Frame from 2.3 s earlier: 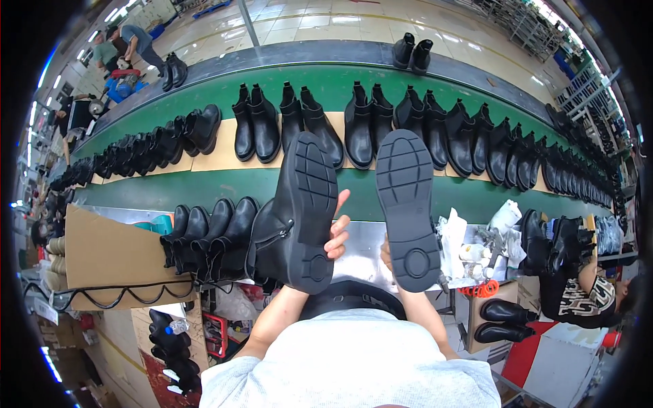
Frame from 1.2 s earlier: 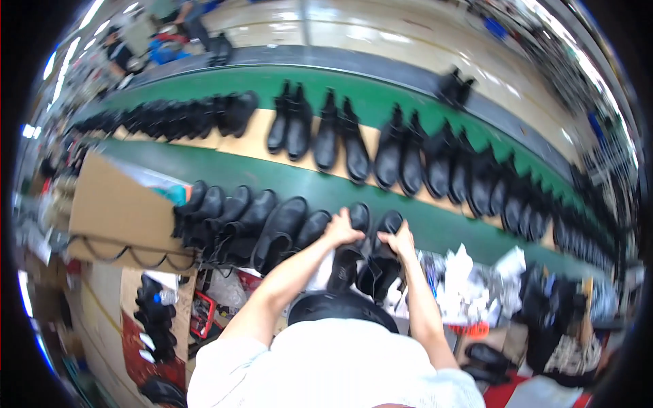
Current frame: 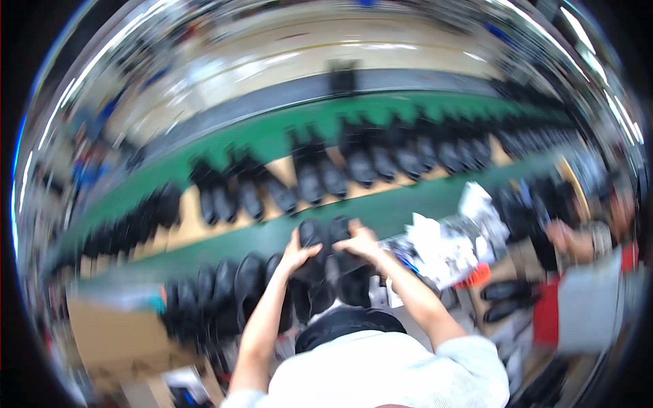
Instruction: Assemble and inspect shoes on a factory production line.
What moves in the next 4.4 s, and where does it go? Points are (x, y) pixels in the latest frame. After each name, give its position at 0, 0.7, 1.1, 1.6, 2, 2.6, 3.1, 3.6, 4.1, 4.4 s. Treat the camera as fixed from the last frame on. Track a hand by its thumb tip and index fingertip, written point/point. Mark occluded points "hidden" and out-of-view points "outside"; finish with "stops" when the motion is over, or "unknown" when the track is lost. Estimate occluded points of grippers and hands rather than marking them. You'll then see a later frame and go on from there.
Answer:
left hand: (324, 244)/(302, 228) (314, 271)/(310, 271) (314, 270)/(311, 271) (314, 271)/(310, 272) (328, 277)/(324, 277) (279, 383)/(277, 383) outside outside stops
right hand: (344, 242)/(356, 228) (547, 245)/(554, 239) (546, 243)/(552, 240) (559, 246)/(563, 242) (523, 177)/(524, 168) (250, 363)/(242, 362) (164, 346)/(165, 345) (171, 333)/(169, 330) (183, 335)/(180, 329) (181, 329)/(183, 324)

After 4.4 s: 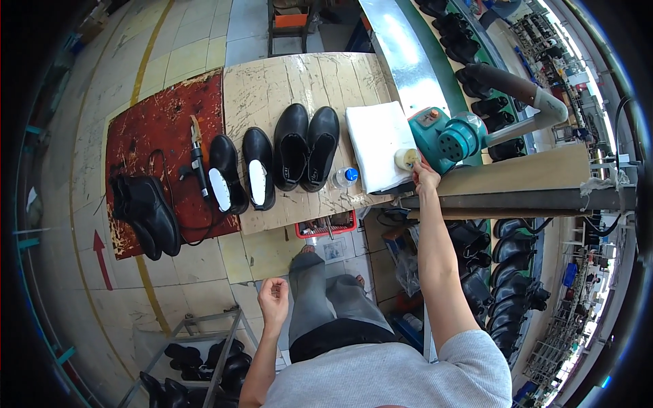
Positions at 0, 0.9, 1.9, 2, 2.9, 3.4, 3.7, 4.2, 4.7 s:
black ankle boot (first pair, left): (471, 317) (471, 317) (471, 317) (471, 317) (471, 317) (473, 317) (472, 310) (507, 286) (469, 336)
black ankle boot (first pair, right): (467, 338) (467, 338) (467, 338) (467, 338) (467, 338) (469, 336) (468, 329) (519, 270) (485, 315)
left hand: (284, 284)/(283, 284) (285, 281)/(283, 282) (280, 276)/(279, 276) (279, 277)/(278, 277) (401, 285)/(399, 282) (460, 342)/(463, 327) (468, 318)/(467, 314) (501, 292)/(499, 292) (475, 321)/(472, 323)
right hand: (413, 161)/(416, 163) (411, 159)/(411, 157) (410, 157)/(416, 158) (407, 156)/(411, 157) (433, 322)/(439, 316) (453, 357)/(454, 354) (456, 355)/(457, 352) (471, 352)/(469, 348) (520, 338)/(527, 328)

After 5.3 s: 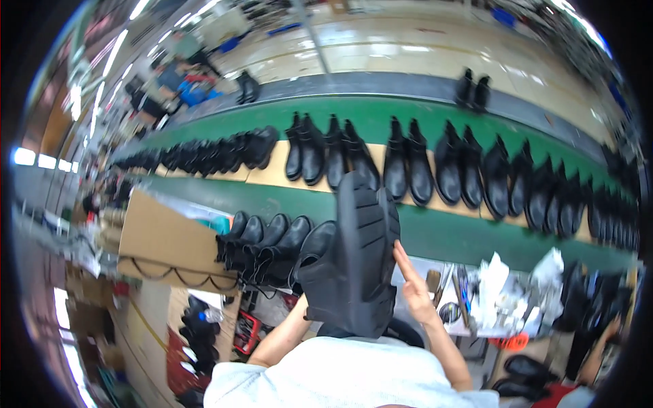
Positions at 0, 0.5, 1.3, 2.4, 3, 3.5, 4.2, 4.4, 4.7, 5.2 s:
black ankle boot (first pair, left): (388, 240) (221, 156) (246, 140) (273, 140) (266, 150) stops
black ankle boot (first pair, right): (350, 255) (247, 152) (267, 145) (291, 144) (280, 153) stops
black ankle boot (second pair, right): (295, 150) (295, 150) (294, 161) (286, 156) (401, 221) (411, 263) (410, 265) (420, 266) (431, 260) (411, 266)
black ankle boot (second pair, left): (312, 152) (312, 152) (321, 165) (311, 175) (375, 244) (387, 264) (383, 257) (389, 257) (401, 270) (378, 255)
left hand: (341, 245)/(353, 244) (233, 170)/(229, 164) (247, 151)/(252, 149) (274, 154)/(269, 153) (330, 202)/(336, 199) (378, 238)/(372, 235) (360, 249)/(372, 263) (354, 246)/(376, 261) (343, 246)/(376, 258) (358, 244)/(382, 262)
right hand: (405, 282)/(400, 250) (413, 288)/(415, 279) (297, 148)/(303, 138) (310, 157)/(300, 153) (414, 246)/(415, 252) (453, 275)/(444, 279) (412, 269)/(411, 273) (426, 274)/(423, 268) (440, 266)/(420, 263) (459, 275)/(427, 270)

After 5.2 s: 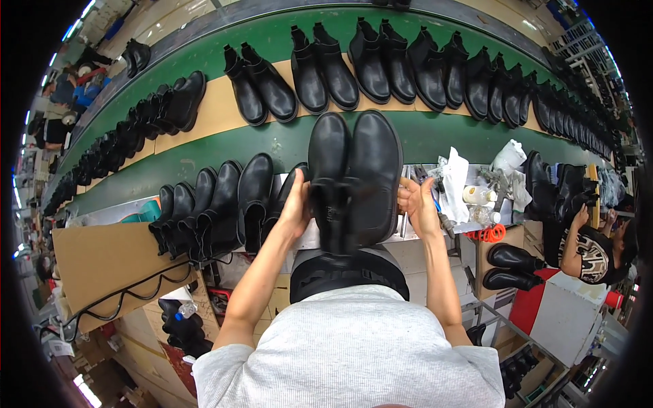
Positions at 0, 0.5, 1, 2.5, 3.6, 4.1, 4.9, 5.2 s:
black ankle boot (second pair, right): (372, 178) (381, 170) (400, 185) (393, 123) (404, 221) (437, 157) (433, 157) (432, 157)
black ankle boot (second pair, left): (329, 175) (335, 168) (320, 183) (354, 116) (370, 189) (369, 194) (368, 201) (368, 201)
spray gun with white cup: (506, 164) (506, 164) (506, 164) (506, 164) (506, 164) (506, 164) (526, 192) (521, 194)
orange coiled air hose: (488, 234) (488, 234) (488, 234) (488, 234) (488, 234) (488, 234) (513, 246) (531, 265)
left hand: (304, 169)/(336, 182) (318, 176)/(334, 172) (320, 177)/(344, 179) (326, 132)/(347, 138) (363, 228)/(386, 160) (436, 176)/(426, 157) (442, 164)/(427, 160) (441, 166)/(426, 161)
right hand: (430, 178)/(390, 179) (409, 173)/(400, 159) (407, 174)/(395, 168) (416, 142)/(400, 147) (423, 193)/(414, 175) (497, 206)/(505, 202) (517, 222)/(512, 220) (513, 226)/(512, 217)

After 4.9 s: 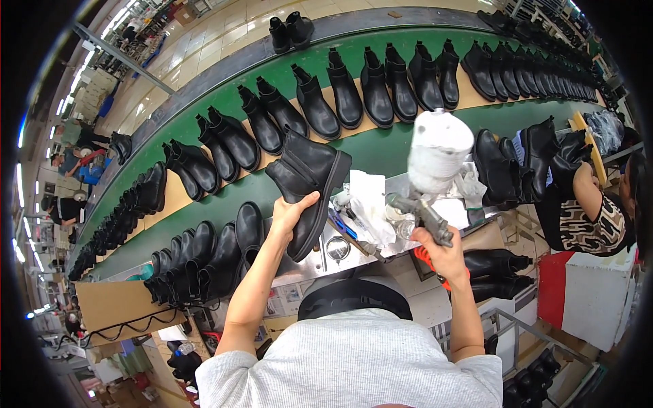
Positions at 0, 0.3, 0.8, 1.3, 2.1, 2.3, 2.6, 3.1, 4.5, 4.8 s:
black ankle boot (second pair, right): (311, 192) (310, 192) (308, 192) (297, 188) (298, 244) (285, 238) (281, 235) (281, 235) hidden (181, 256)
black ankle boot (second pair, left): (251, 235) (251, 235) (251, 235) (251, 235) (251, 235) (251, 235) (251, 235) (251, 235) hidden (197, 227)
spray gun with white cup: (428, 189) (407, 197) (404, 196) (410, 201) (422, 186) (427, 176) (413, 166) (435, 176) (428, 162) (428, 162)
orange coiled air hose: (428, 259) (454, 278) (449, 278) (415, 280) (422, 273) (420, 271) (416, 274) (433, 270) (441, 246) (441, 246)
left hand: (316, 196)/(310, 196) (315, 200)/(309, 197) (311, 208)/(304, 199) (292, 210)/(290, 191) (272, 242)/(290, 232) (274, 256)/(297, 238) (393, 260)/(400, 249) (417, 261)/(420, 250) unknown
right hand: (416, 231)/(417, 229) (394, 240)/(401, 228) (389, 240)/(397, 228) (392, 244)/(399, 244) (406, 225)/(401, 220) (409, 212)/(401, 207) (399, 205)/(390, 201) (429, 205)/(423, 201) (391, 206)/(395, 190) (299, 250)/(290, 227)

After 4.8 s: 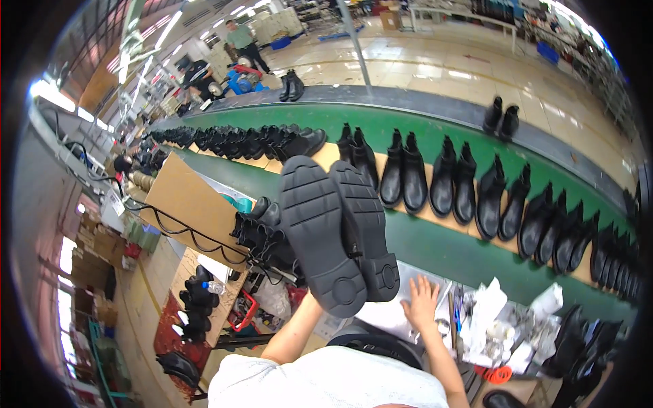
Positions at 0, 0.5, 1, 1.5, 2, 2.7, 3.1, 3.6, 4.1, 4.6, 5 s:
black ankle boot (second pair, right): (320, 235) (286, 121) (344, 150) (343, 150) (341, 162) stops
black ankle boot (second pair, left): (367, 230) (264, 125) (326, 144) (329, 142) (326, 150) stops
left hand: (320, 263)/(333, 248) (277, 143)/(275, 142) (331, 151)/(331, 149) (327, 146)/(324, 145) (328, 226)/(328, 219) (301, 249)/(314, 237) (383, 285)/(394, 273) (397, 300)/(402, 288) (393, 303)/(395, 300) (423, 310)/(426, 306) (443, 311)/(449, 297)
right hand: (405, 305)/(416, 283) (401, 314)/(423, 291) (398, 322)/(425, 302) (401, 323)/(423, 300) (395, 289)/(412, 275) (344, 273)/(359, 269) (405, 335)/(413, 339) (450, 346)/(456, 345) (450, 352)/(459, 346) (453, 355)/(462, 349) (455, 353)/(465, 345)

